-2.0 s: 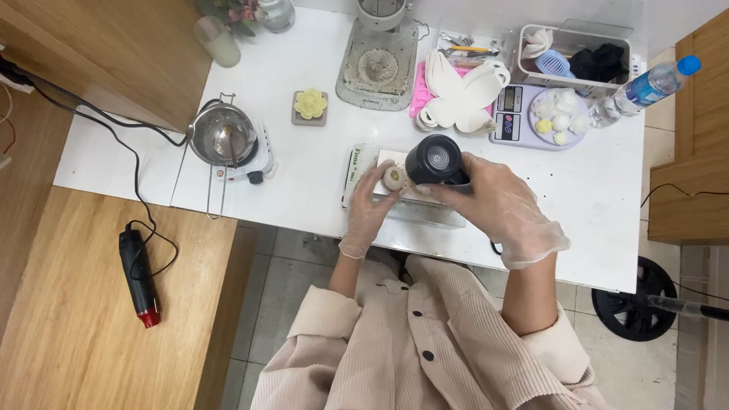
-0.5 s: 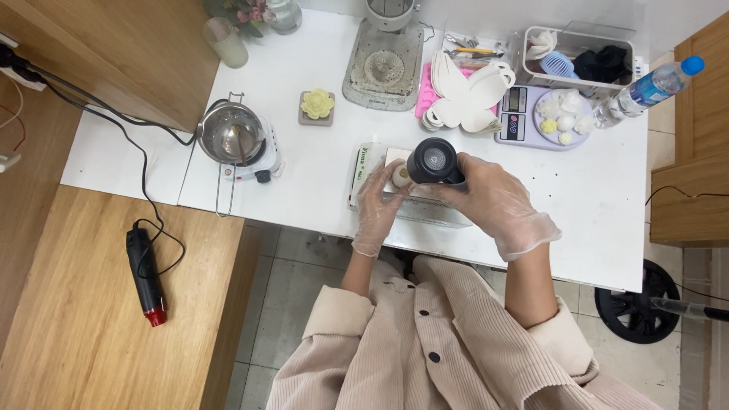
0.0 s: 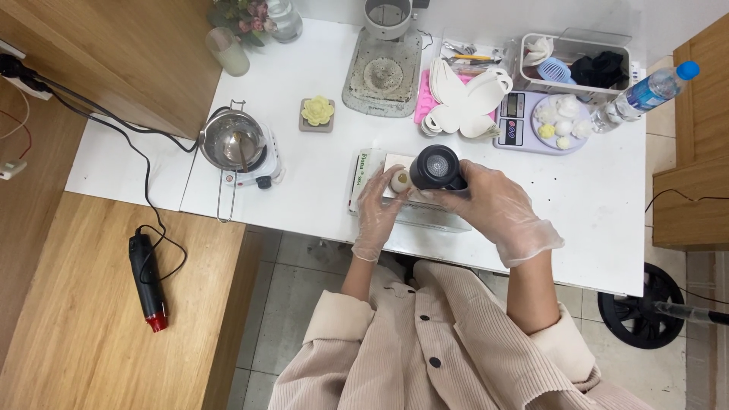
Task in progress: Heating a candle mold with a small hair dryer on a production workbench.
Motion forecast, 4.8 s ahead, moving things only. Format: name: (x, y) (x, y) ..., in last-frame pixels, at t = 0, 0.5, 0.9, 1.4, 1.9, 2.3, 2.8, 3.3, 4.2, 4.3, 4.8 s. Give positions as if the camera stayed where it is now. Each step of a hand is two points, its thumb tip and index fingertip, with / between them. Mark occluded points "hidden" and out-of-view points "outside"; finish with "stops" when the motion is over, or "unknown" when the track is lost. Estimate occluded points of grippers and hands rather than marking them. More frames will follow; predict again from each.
small black hair dryer: (437, 170) (439, 170) (440, 170) (435, 172) (432, 171) (432, 171) (433, 174) (427, 162) (415, 165) stops
left hand: (413, 193)/(402, 167) (407, 193)/(399, 167) (409, 192)/(400, 166) (412, 193)/(401, 167) (410, 193)/(400, 166) (409, 192)/(400, 167) (406, 194)/(399, 169) (408, 191)/(396, 168) (399, 192)/(385, 166) stops
right hand: (428, 195)/(453, 180) (433, 197)/(456, 181) (433, 197)/(455, 181) (430, 197)/(449, 179) (429, 199)/(447, 181) (428, 198)/(446, 180) (430, 200)/(450, 184) (418, 186)/(443, 178) (411, 191)/(432, 184) (409, 190)/(431, 181) (406, 189)/(426, 180)

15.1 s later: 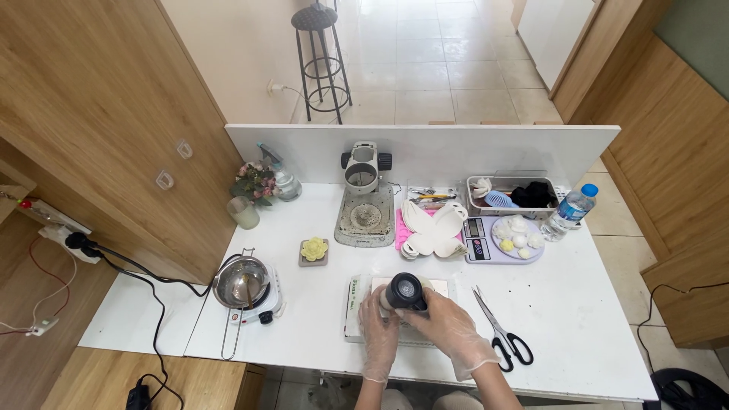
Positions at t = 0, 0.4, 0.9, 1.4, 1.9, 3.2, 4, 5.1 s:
small black hair dryer: (406, 293) (405, 294) (406, 294) (471, 262) (578, 267) (415, 290) (411, 293) (406, 290)
right hand: (398, 314)/(418, 304) (412, 328)/(423, 301) (413, 325)/(423, 305) (463, 289)/(474, 277) (553, 288)/(574, 289) (413, 314)/(429, 301) (413, 317)/(425, 304) (400, 310)/(414, 296)

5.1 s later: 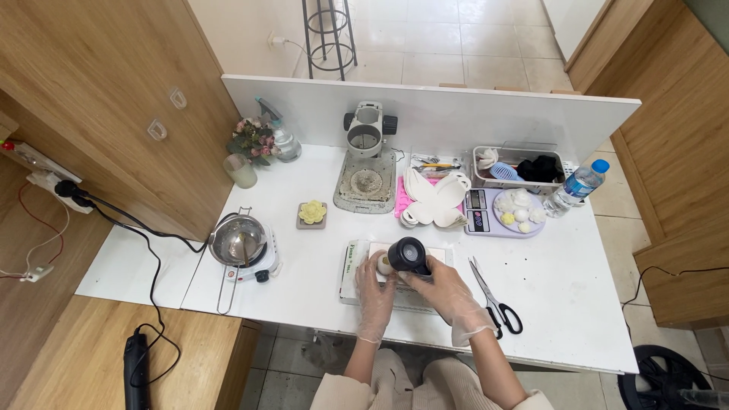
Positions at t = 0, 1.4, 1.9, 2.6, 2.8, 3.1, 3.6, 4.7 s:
small black hair dryer: (408, 257) (409, 261) (407, 261) (398, 257) (396, 261) (395, 263) (398, 268) (397, 259)
left hand: (398, 274)/(382, 252) (394, 278)/(382, 250) (389, 275)/(378, 246) (381, 271)/(378, 247) (382, 260)/(380, 243) (380, 260)/(379, 243) (383, 260)/(381, 237) (385, 259)/(379, 237)
right hand: (401, 276)/(415, 264) (398, 280)/(407, 273) (393, 276)/(404, 273) (383, 271)/(394, 268) (383, 272)/(393, 266) (382, 275)/(392, 271) (384, 278)/(394, 272) (385, 269)/(397, 262)

